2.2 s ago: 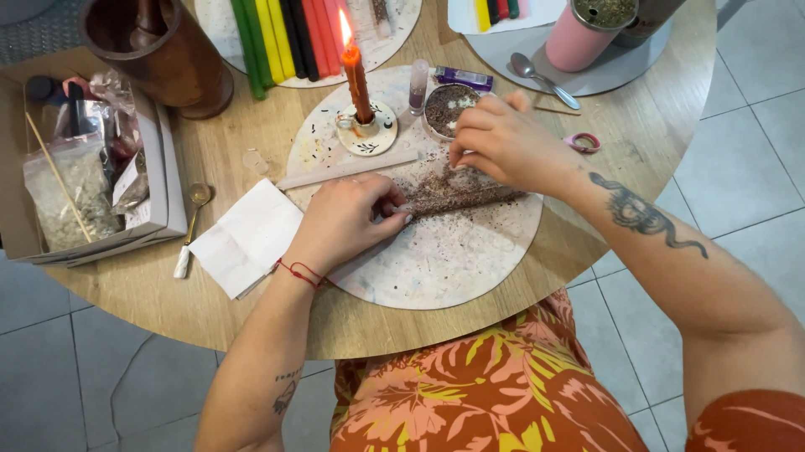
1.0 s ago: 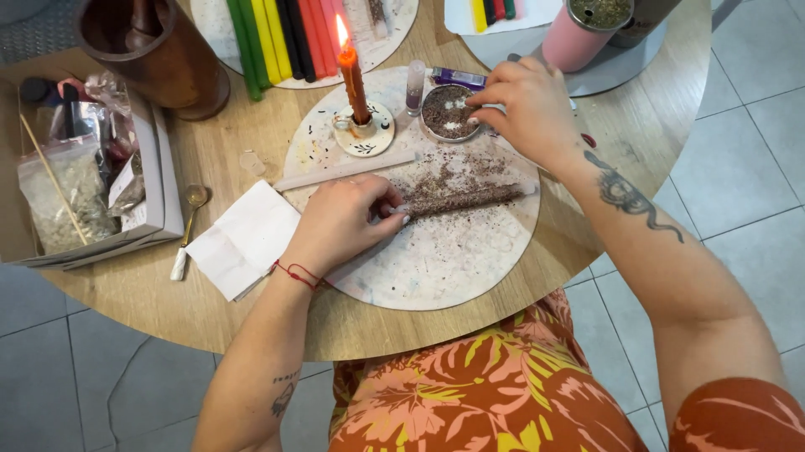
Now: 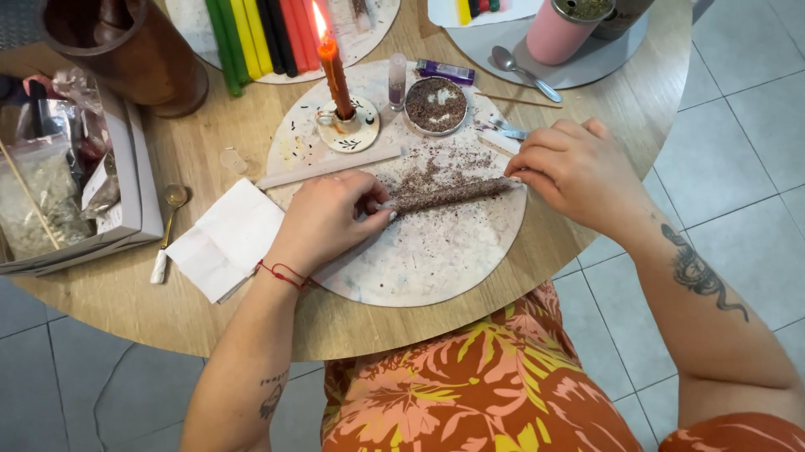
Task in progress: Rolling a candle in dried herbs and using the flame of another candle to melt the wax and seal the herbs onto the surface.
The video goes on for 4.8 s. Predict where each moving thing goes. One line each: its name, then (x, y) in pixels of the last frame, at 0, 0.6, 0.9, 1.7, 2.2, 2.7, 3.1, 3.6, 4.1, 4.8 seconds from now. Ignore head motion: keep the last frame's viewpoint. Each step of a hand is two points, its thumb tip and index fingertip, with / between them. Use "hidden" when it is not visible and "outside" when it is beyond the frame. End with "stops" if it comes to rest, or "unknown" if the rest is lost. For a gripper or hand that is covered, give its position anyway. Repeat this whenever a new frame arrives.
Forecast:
right hand: (513, 175)/(520, 171) (513, 174)/(521, 170) (508, 175)/(515, 170) (507, 173)/(513, 169) (498, 179)/(506, 172) (462, 182)/(471, 180) (462, 183)/(470, 181) (453, 106)/(455, 92) (447, 98)/(452, 98) (447, 99)/(452, 96)

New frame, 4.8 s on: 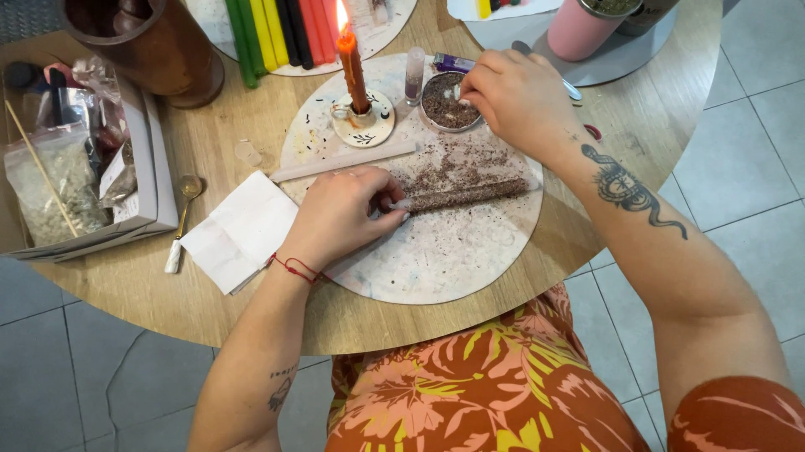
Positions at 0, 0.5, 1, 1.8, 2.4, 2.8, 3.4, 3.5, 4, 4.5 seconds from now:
herb-coated candle: (463, 196) (432, 199) (423, 204) (442, 200) (452, 198) (459, 198) stops
right hand: (465, 94)/(470, 91) (413, 184)/(417, 180) (410, 195)/(419, 186) (438, 188)/(445, 179) (454, 186)/(459, 179) (471, 187)/(475, 178) (498, 150)/(502, 141) (513, 147)/(522, 138) (472, 100)/(473, 91) (474, 103)/(477, 105)

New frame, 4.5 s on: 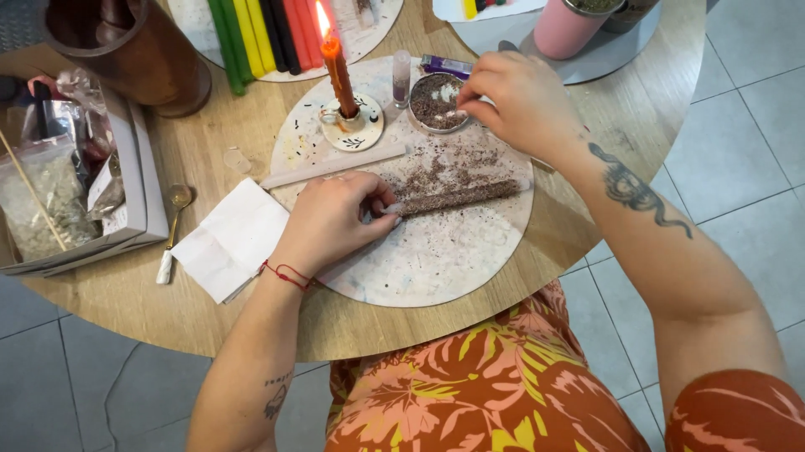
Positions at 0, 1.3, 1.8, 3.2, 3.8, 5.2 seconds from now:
herb-coated candle: (455, 197) (451, 198) (454, 197) (457, 195) (423, 203) (446, 194)
short white candle: (525, 155) (525, 155) (525, 155) (525, 149) (349, 160) (321, 158)
pink-handled scissors: (541, 141) (541, 141) (541, 141) (541, 141) (541, 141) (384, 121)
right hand: (462, 104)/(465, 106) (456, 182)/(462, 177) (508, 75)/(511, 92) (525, 152)/(532, 139) (380, 182)/(358, 144) (450, 127)/(412, 108)

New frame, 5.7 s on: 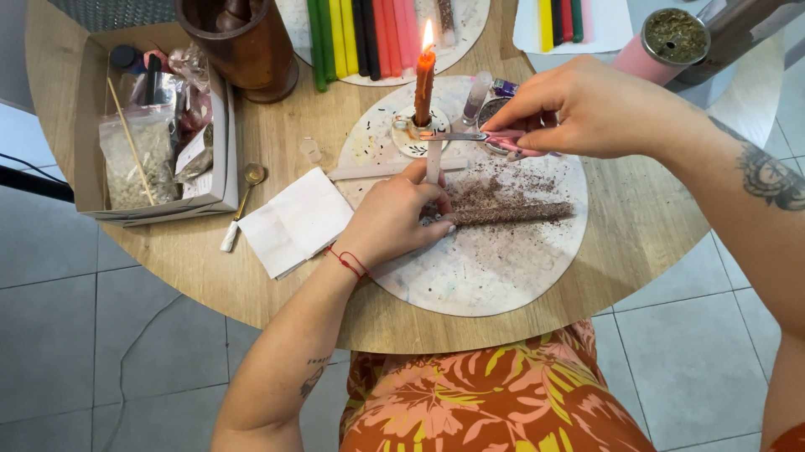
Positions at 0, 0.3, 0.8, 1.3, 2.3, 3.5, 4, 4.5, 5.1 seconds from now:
short white candle: (434, 161) (427, 160) (431, 164) (431, 164) (432, 165) (473, 55) (496, 58) (604, 150) (621, 196)
pink-handled scissors: (484, 137) (476, 135) (474, 130) (399, 70) (622, 168) stops
right hand: (521, 146)/(490, 134) (509, 140)/(479, 134) (507, 137)/(483, 129) (407, 112)/(405, 90) (492, 168)/(484, 151) (477, 59)/(491, 53) (476, 76)/(501, 62) (591, 160)/(611, 141) (630, 199)/(628, 184)

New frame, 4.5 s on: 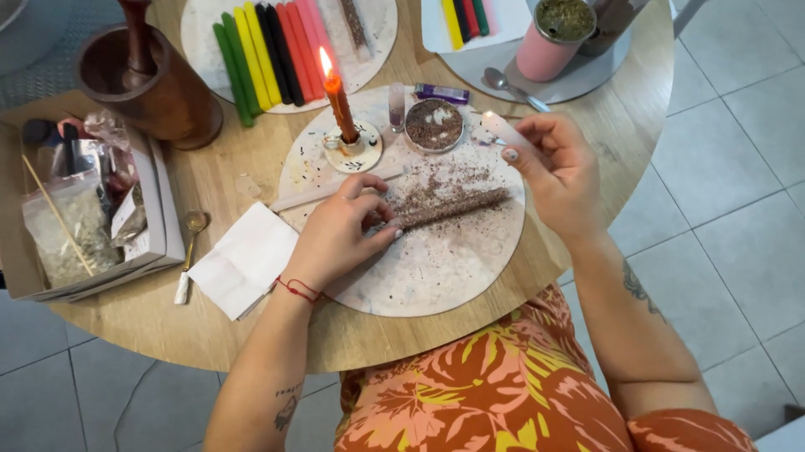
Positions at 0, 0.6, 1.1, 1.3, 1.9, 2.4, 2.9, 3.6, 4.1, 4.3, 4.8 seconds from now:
short white candle: (513, 137) (540, 175) (552, 173) (550, 172) (540, 171) (541, 171) (547, 169) (551, 171) stops
right hand: (504, 148)/(518, 127) (550, 176)/(544, 163) (568, 163)/(558, 158) (566, 159)/(551, 158) (560, 155)/(546, 157) (560, 153)/(546, 157) (569, 153)/(553, 155) (573, 154)/(558, 156) stops

